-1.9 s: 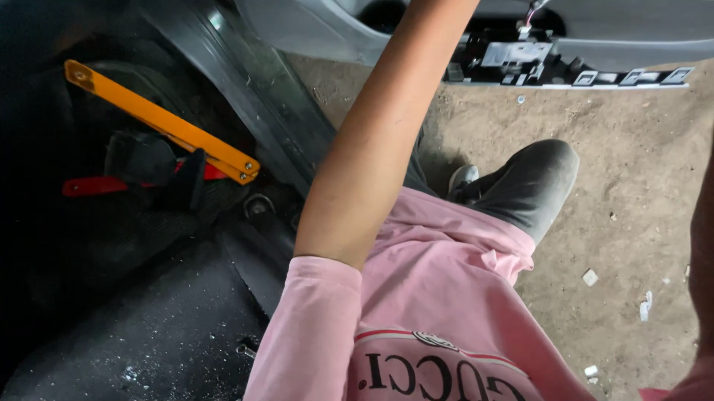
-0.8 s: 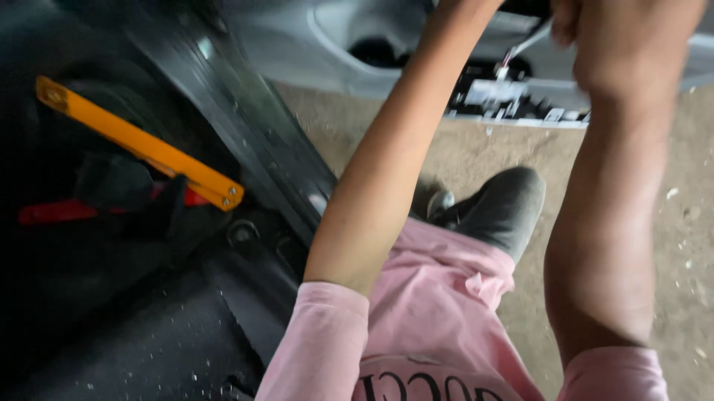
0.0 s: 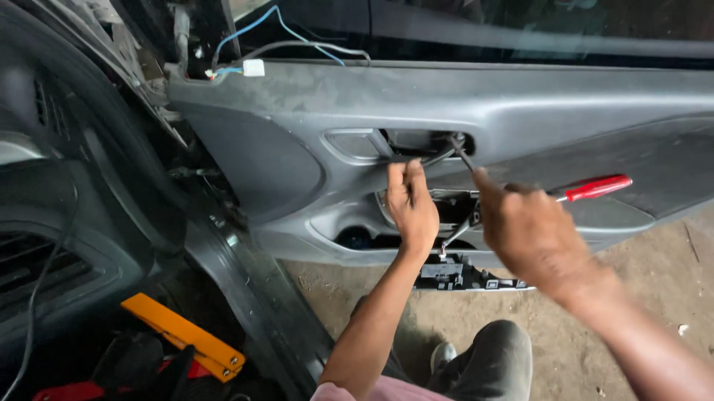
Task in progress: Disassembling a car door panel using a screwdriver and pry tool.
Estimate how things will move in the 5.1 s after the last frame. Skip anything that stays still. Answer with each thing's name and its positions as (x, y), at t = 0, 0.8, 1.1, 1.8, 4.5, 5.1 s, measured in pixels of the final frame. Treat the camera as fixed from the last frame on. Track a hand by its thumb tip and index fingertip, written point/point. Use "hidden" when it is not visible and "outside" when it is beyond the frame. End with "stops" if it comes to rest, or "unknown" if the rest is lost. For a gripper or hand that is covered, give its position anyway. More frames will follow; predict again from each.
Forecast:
metal pry tool with bent tip: (477, 174) (495, 216) (468, 212) (491, 226) hidden hidden
gray interior door handle lever: (432, 159) (434, 150) (439, 157) (434, 138) stops
left hand: (416, 163)/(419, 176) (409, 146)/(401, 162) (419, 164)/(412, 183) (419, 156)/(404, 136) (227, 145)/(205, 128) (224, 141)/(206, 125)
right hand: (488, 204)/(474, 172) (506, 253)/(507, 220) (475, 255)/(479, 223) (486, 263)/(496, 236) unknown

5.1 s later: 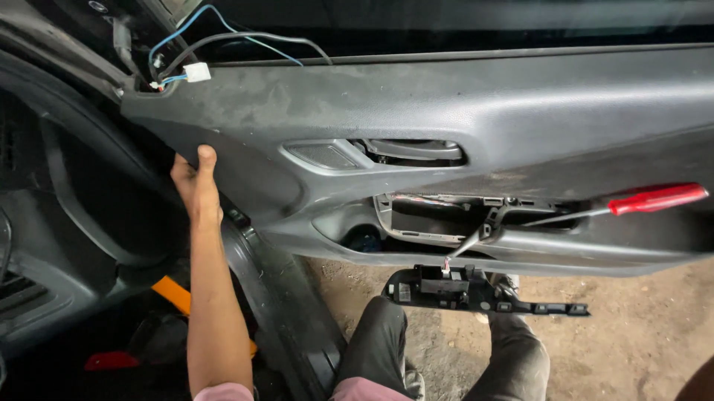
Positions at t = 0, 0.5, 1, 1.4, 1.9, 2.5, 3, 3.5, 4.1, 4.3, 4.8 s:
metal pry tool with bent tip: hidden hidden (426, 230) (384, 183) (407, 182) (671, 266) (703, 188) (472, 302) outside outside outside
red-handled screwdriver: (619, 207) (619, 207) (619, 207) (619, 207) (619, 207) (619, 207) (625, 202) (440, 292) (245, 387) outside outside
left hand: (208, 150)/(197, 132) (202, 164)/(210, 177) (238, 182)/(243, 191) (241, 183)/(248, 191) (243, 187)/(246, 192) (250, 221)/(258, 214) (242, 221)/(253, 217) (237, 245)/(241, 245) (261, 377)/(269, 369) outside outside

